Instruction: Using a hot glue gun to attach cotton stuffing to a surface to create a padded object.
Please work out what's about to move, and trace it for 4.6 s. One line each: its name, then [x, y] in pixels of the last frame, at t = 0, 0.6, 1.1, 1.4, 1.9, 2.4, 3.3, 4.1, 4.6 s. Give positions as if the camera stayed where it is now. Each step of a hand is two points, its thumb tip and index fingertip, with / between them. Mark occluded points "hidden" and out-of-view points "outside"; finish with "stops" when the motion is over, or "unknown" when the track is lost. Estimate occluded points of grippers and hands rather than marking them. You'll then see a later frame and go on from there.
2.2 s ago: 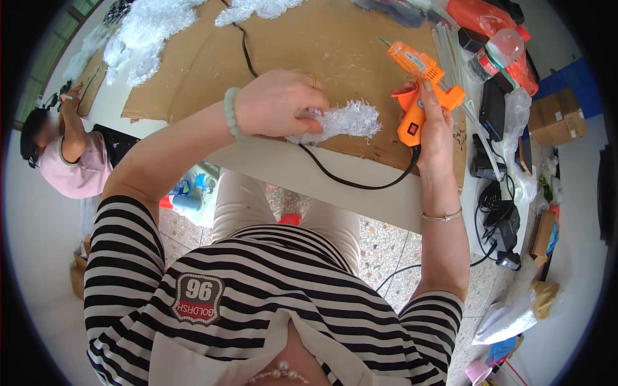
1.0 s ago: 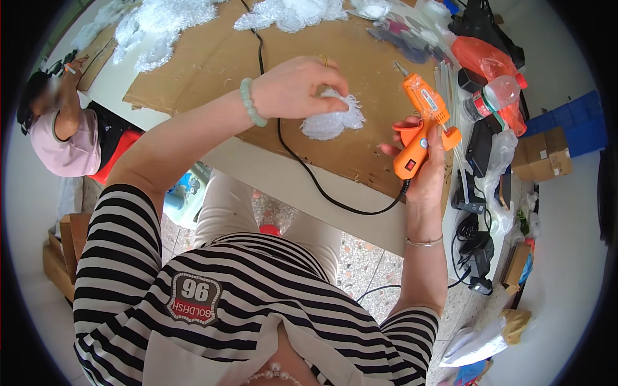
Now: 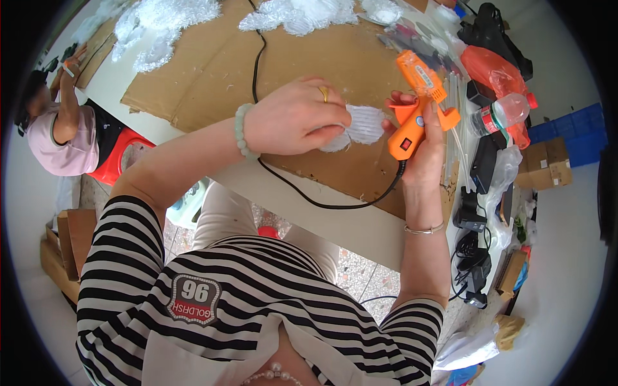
orange hot glue gun: [425, 95] [429, 103] [434, 106] [436, 108] [420, 88] [383, 56] [372, 55] [383, 64] [382, 61]
left hand: [333, 121]/[343, 116] [319, 124]/[328, 114] [341, 49]/[342, 57] [381, 52]/[380, 56] [385, 91]/[384, 91] [388, 68]/[398, 61] [385, 72]/[385, 64] [392, 76]/[393, 73] [394, 76]/[397, 71]
right hand: [432, 103]/[410, 93] [431, 105]/[420, 96] [435, 102]/[424, 99] [433, 107]/[424, 105] [419, 102]/[415, 82] [393, 66]/[394, 69] [392, 86]/[393, 77] [403, 83]/[402, 81] [394, 90]/[394, 80]

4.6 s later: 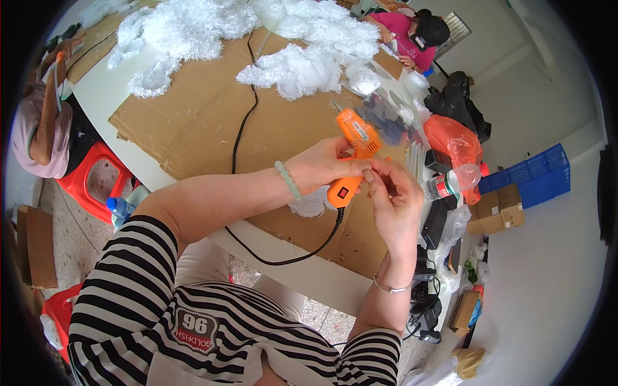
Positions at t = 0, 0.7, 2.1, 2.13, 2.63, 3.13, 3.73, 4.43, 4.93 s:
orange hot glue gun: [361, 145] [364, 149] [370, 166] [374, 167] [406, 217] [400, 211] stops
clear plastic cutout: hidden hidden hidden hidden hidden hidden hidden [392, 123] [333, 147]
left hand: [371, 161]/[371, 152] [371, 170]/[375, 155] [370, 164]/[373, 173] [370, 163]/[373, 174] [356, 112]/[351, 121] [391, 120]/[399, 111] [389, 142]/[389, 143] [390, 132]/[394, 125] [338, 122]/[344, 128]
right hand: [369, 174]/[370, 166] [370, 180]/[376, 179] [360, 182]/[352, 168] [365, 185]/[356, 170] [395, 213]/[391, 201] [387, 212]/[382, 200] stops

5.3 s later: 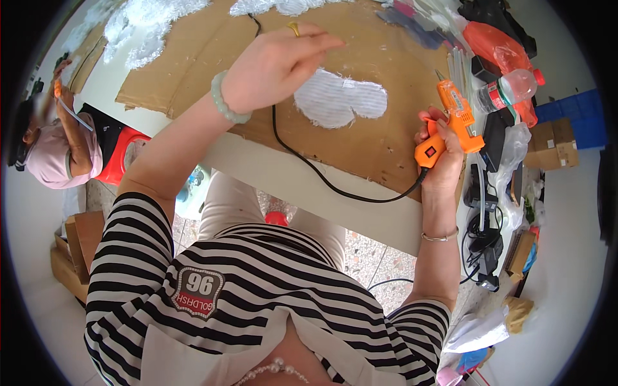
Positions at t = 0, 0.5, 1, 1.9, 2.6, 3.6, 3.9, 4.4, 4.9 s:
orange hot glue gun: [457, 123] [456, 123] [453, 121] [447, 115] [411, 92] [430, 87] [432, 87] [433, 89] [441, 85]
clear plastic cutout: [336, 66] [351, 95] [352, 95] [353, 96] [345, 96] [349, 93] stops
left hand: [313, 55]/[332, 45] [321, 110]/[335, 102] [324, 120]/[336, 107] [323, 124]/[336, 111] [326, 123]/[329, 113] [306, 57]/[308, 55] [303, 57]/[304, 54] [310, 65]/[316, 61] [331, 132]/[339, 113]
right hand: [440, 124]/[431, 109] [440, 126]/[432, 111] [438, 126]/[430, 113] [429, 122]/[422, 103] [395, 102]/[387, 85] [413, 94]/[405, 78] [414, 95]/[407, 78] [414, 96]/[405, 79] [420, 91]/[416, 76]

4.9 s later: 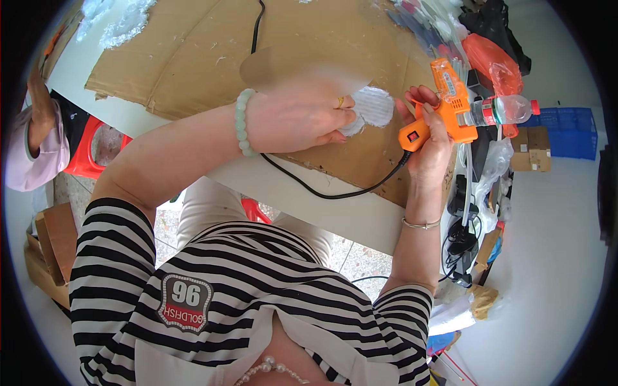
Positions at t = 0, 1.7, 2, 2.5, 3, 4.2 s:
orange hot glue gun: [449, 104] [422, 137] [430, 139] [422, 135] [414, 136] [394, 118]
clear plastic cutout: [364, 104] [364, 104] [364, 104] [364, 104] [364, 104] [346, 96]
left hand: [333, 137]/[345, 118] [338, 134]/[335, 122] [337, 134]/[327, 123] [338, 128]/[320, 118] [333, 124]/[323, 114] [327, 124]/[319, 114]
right hand: [428, 107]/[424, 89] [408, 144]/[408, 134] [417, 143]/[418, 135] [409, 142]/[412, 131] [400, 144]/[403, 137] [381, 131]/[388, 132]

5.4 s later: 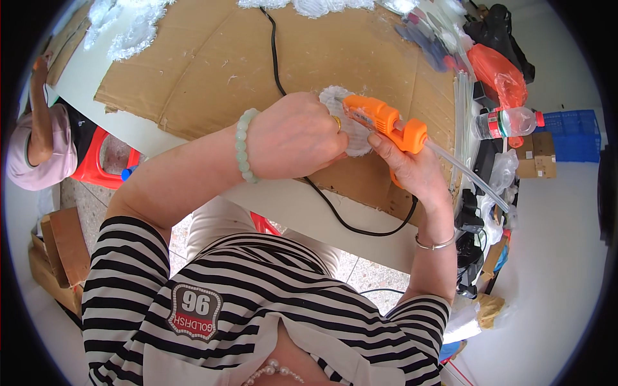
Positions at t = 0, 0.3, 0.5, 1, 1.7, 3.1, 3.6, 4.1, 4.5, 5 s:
orange hot glue gun: [384, 122] [382, 123] [382, 125] [384, 123] [428, 130] [419, 153] [428, 154] [441, 145] [437, 137] [435, 137]
clear plastic cutout: [348, 111] [347, 112] [348, 114] [346, 112] [362, 118] stops
left hand: [326, 154]/[317, 144] [325, 153]/[316, 143] [330, 153]/[322, 143] [323, 150]/[318, 142] [330, 145]/[317, 137] [335, 141]/[321, 134] [336, 138]/[320, 133] [335, 131]/[322, 128] [363, 101]/[360, 98] [373, 96]/[386, 92]
right hand: [371, 137]/[376, 134] [368, 139]/[374, 134] [368, 140]/[374, 136] [371, 138]/[377, 138] [434, 132]/[410, 139] [402, 156]/[403, 154] [416, 156]/[414, 157] [449, 144]/[427, 139] [443, 131]/[425, 135] [440, 131]/[422, 132]

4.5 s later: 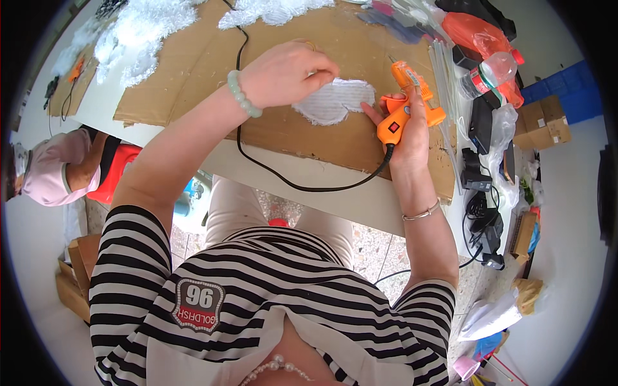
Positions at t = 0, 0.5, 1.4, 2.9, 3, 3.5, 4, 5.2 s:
left hand: [326, 77]/[326, 77] [344, 76]/[356, 70] [335, 65]/[357, 60] [307, 75]/[311, 72] [294, 58]/[297, 54] [330, 92]/[325, 83] [348, 97]/[342, 83] [291, 85]/[305, 86]

